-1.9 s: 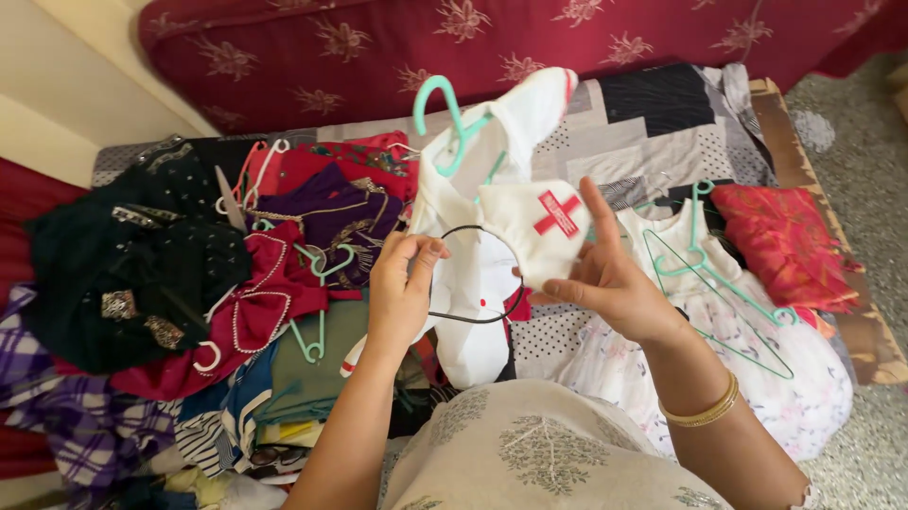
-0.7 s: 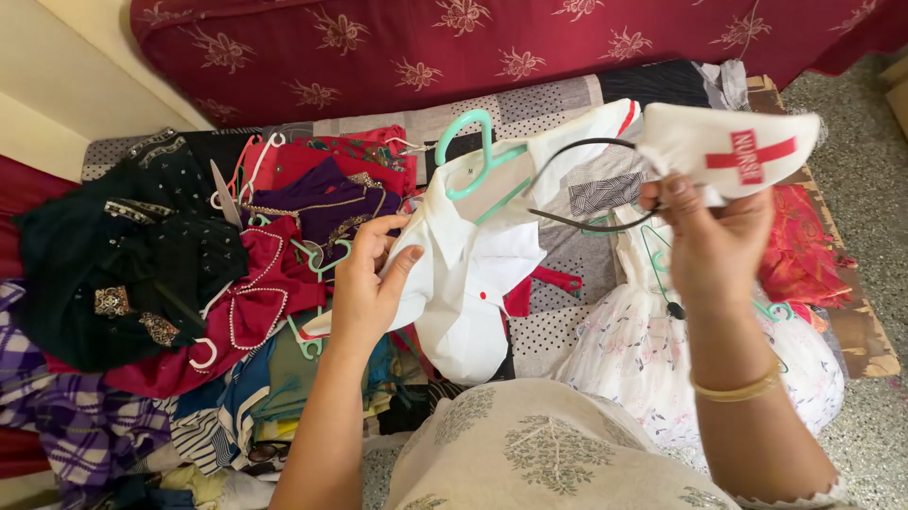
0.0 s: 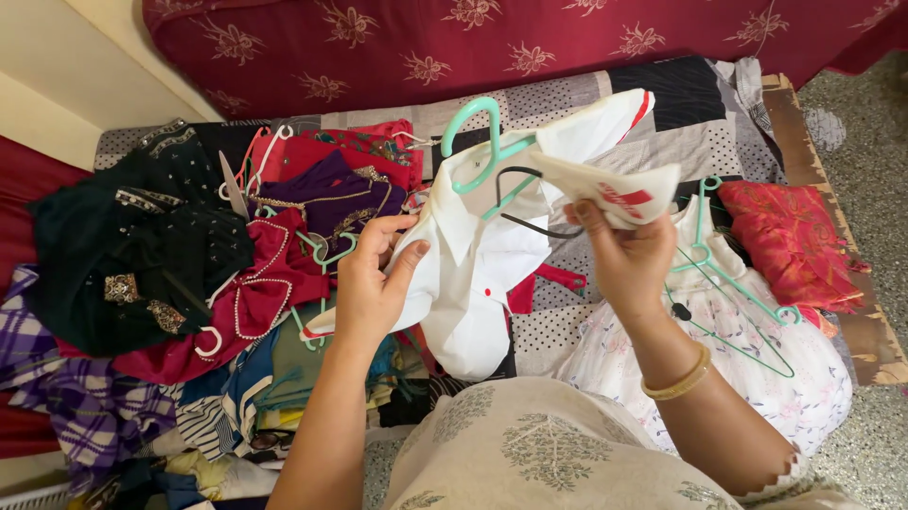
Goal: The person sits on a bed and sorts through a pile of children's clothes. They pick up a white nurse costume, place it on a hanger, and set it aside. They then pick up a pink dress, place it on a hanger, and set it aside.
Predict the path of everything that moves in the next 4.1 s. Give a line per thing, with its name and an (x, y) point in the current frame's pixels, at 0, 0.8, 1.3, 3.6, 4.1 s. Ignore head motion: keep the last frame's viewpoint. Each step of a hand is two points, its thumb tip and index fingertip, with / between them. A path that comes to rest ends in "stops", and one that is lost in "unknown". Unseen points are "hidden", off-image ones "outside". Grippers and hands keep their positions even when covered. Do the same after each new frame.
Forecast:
white nurse costume on mint hanger: (475, 255) (470, 266) (476, 257) (870, 285) outside
nurse cap headband: (610, 194) (529, 167) (506, 172) outside outside
left hand: (425, 243)/(411, 223) (416, 242)/(402, 224) (423, 225)/(411, 207) (605, 305)/(599, 242) outside
right hand: (585, 205)/(596, 186) (523, 188)/(544, 166) (520, 190)/(531, 150) outside outside

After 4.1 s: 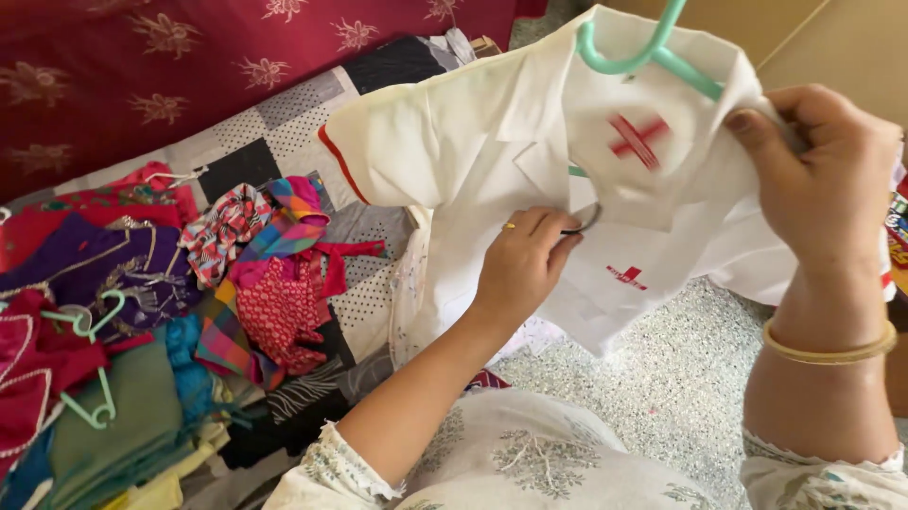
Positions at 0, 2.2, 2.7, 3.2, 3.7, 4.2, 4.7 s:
white nurse costume on mint hanger: (582, 191) hidden hidden hidden (552, 273) (530, 281) (531, 271)
nurse cap headband: (631, 153) hidden hidden hidden (493, 230) (473, 246) (473, 246)
green wire hanger: (511, 234) (511, 234) (522, 248) (450, 229) (326, 333) (336, 370) (364, 360)
left hand: (578, 239)/(571, 221) (525, 309)/(515, 297) (536, 299)/(533, 308) (447, 298)/(454, 303) (347, 416)/(360, 423) (380, 461)/(397, 469) (386, 412)/(385, 415)

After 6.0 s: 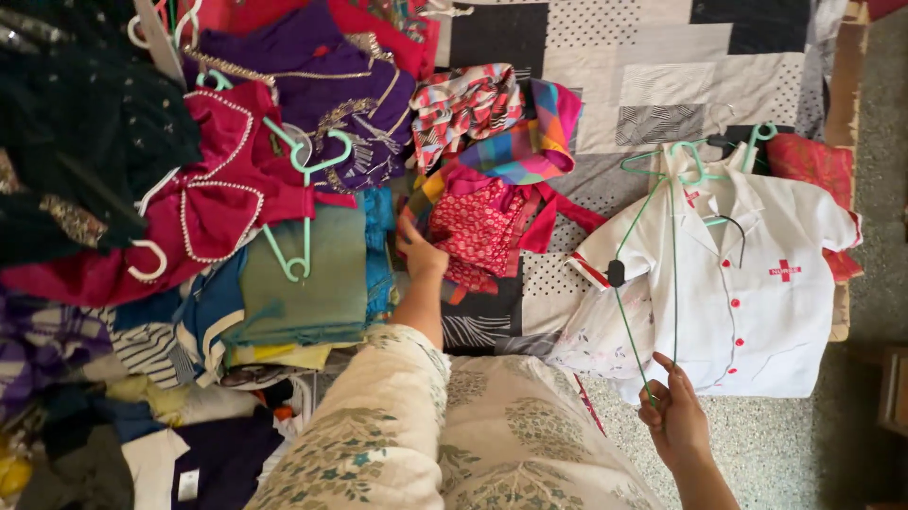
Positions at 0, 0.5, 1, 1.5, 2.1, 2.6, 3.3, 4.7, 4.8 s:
green wire hanger: (645, 276) (714, 257) (723, 286) (605, 231) (519, 212) stops
multicolour checked and red printed garment: (490, 198) (534, 138) (615, 29) (510, 13) stops
dark green embellished dress: (85, 127) (85, 127) (85, 127) (85, 127) (85, 127) (85, 127) (85, 127) outside (24, 120)
dark vest with gold embroidery: (50, 198) (50, 198) (50, 198) (50, 198) (50, 198) (50, 198) (50, 198) (125, 238) (156, 244)
right hand: (677, 370)/(654, 355) (704, 342)/(683, 324) (701, 354)/(680, 336) (636, 273)/(617, 264) (555, 309)/(553, 297) (554, 317)/(550, 306) (491, 257)/(486, 250) (264, 211)/(274, 221) (293, 209)/(307, 221)

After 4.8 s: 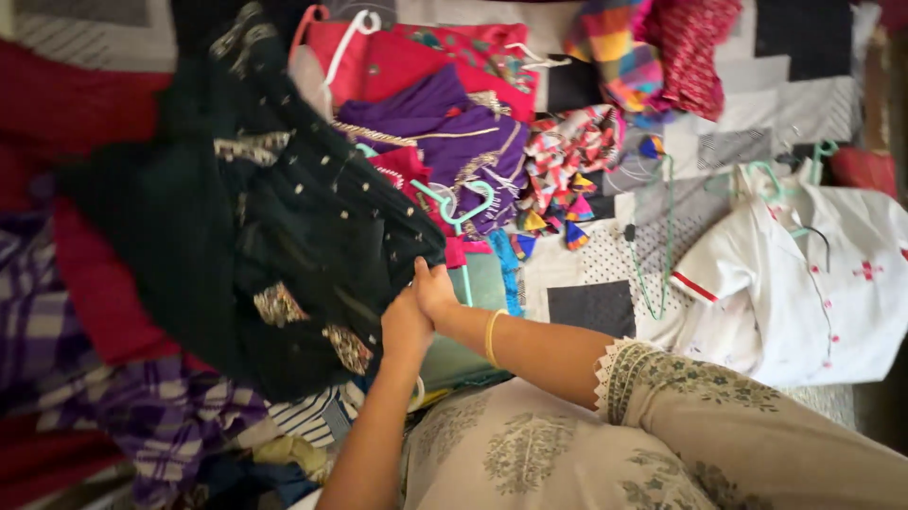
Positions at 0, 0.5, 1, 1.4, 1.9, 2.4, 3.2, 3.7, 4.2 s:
dark green embellished dress: (263, 198) (284, 213) (248, 212) (253, 200) (274, 210) stops
dark vest with gold embroidery: (326, 305) (395, 308) (380, 317) (380, 308) (390, 297) (439, 295) (634, 306) (652, 324) (612, 350)
white plastic hanger: hidden (469, 311) (453, 272) (467, 274) (609, 264) (590, 260) (750, 247) (649, 251) (636, 219)
left hand: (431, 299)/(427, 283) (466, 291)/(460, 296) (447, 256)/(439, 260) (459, 276)/(445, 293) (581, 288)/(573, 280) (580, 266)/(573, 242) (620, 298)/(606, 257) (613, 316)/(600, 311) (559, 350)/(544, 339)
right hand: (421, 258)/(424, 269) (471, 228)/(476, 225) (451, 238)/(450, 232) (450, 222)/(467, 219) (447, 284)/(443, 272) (562, 268)/(553, 262) (667, 252)/(663, 234) (628, 227)/(618, 216) (624, 210)/(634, 187)

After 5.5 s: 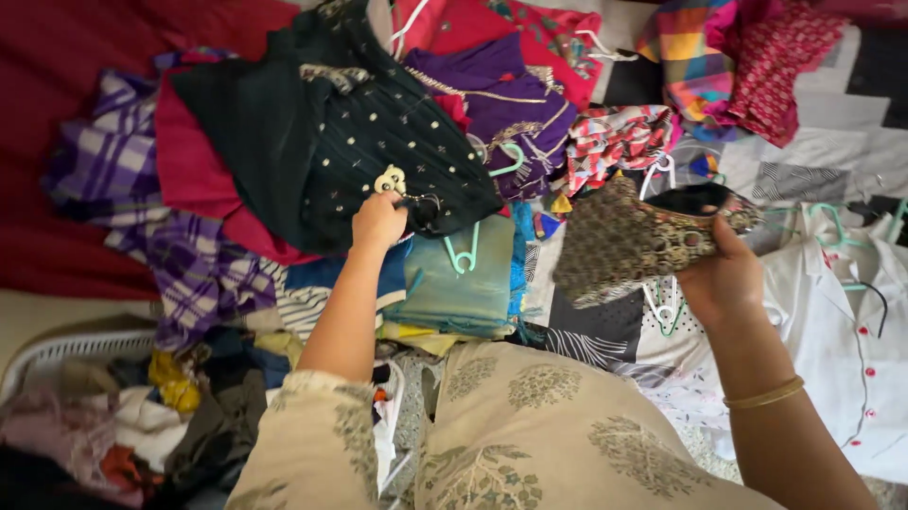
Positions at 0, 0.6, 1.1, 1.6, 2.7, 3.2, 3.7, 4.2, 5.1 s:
dark green embellished dress: (340, 135) (749, 208) (805, 108) (857, 16) (774, 73) stops
dark vest with gold embroidery: (653, 238) (829, 359) hidden hidden (752, 37) stops
pink dress with pearl-trimmed bow: (199, 177) (199, 177) (199, 177) (199, 177) (318, 167) (381, 172) (386, 183) stops
mint green plastic hanger: (480, 191) (480, 191) (480, 191) (480, 191) (472, 145) (468, 176) (501, 177) (503, 193) (504, 202)
left hand: (404, 208)/(400, 200) (906, 401)/outside (652, 328)/(642, 312) (487, 287)/(478, 277) (482, 158)/(467, 144) (472, 215)/(484, 186) (506, 201)/(503, 204) (516, 208)/(514, 208) (518, 209)/(506, 218)
right hand: (720, 214)/(698, 199) (777, 268)/(784, 232) unknown

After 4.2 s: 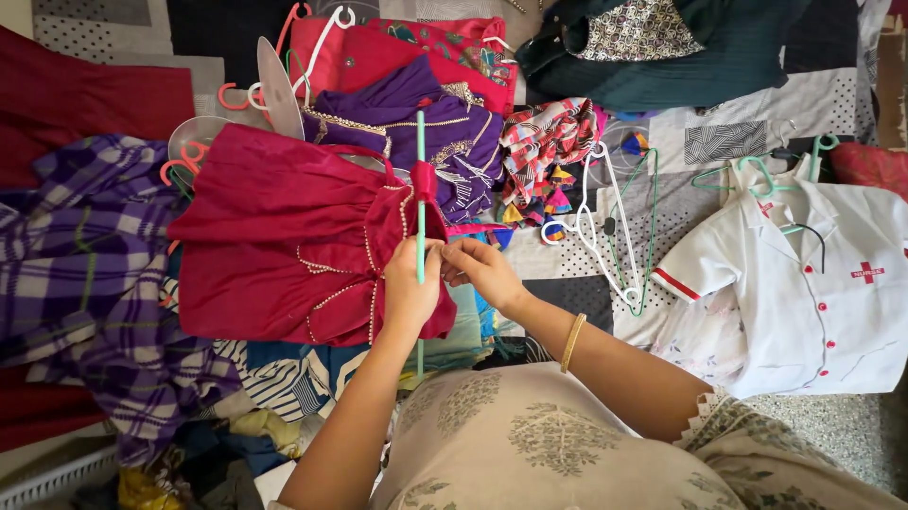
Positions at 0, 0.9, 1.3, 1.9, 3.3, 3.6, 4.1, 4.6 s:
pink dress with pearl-trimmed bow: (312, 241) (317, 248) (323, 251) (316, 270) (423, 365) (445, 344) (467, 338) (445, 309)
mint green plastic hanger: (421, 234) (428, 245) (427, 249) (440, 245) (445, 344) (468, 324) (521, 296) (505, 305)
left hand: (438, 246)/(437, 245) (441, 246)/(432, 256) (436, 255)/(436, 259) (449, 259)/(436, 265) (439, 312)/(436, 319) (453, 304)/(452, 311) (491, 293)/(477, 295) (481, 308)/(469, 312)
right hand: (451, 251)/(444, 259) (450, 259)/(446, 260) (450, 263)/(443, 268) (464, 267)/(457, 267) (458, 325)/(458, 315) (468, 331)/(472, 315) (496, 311)/(500, 300) (488, 277)/(500, 269)

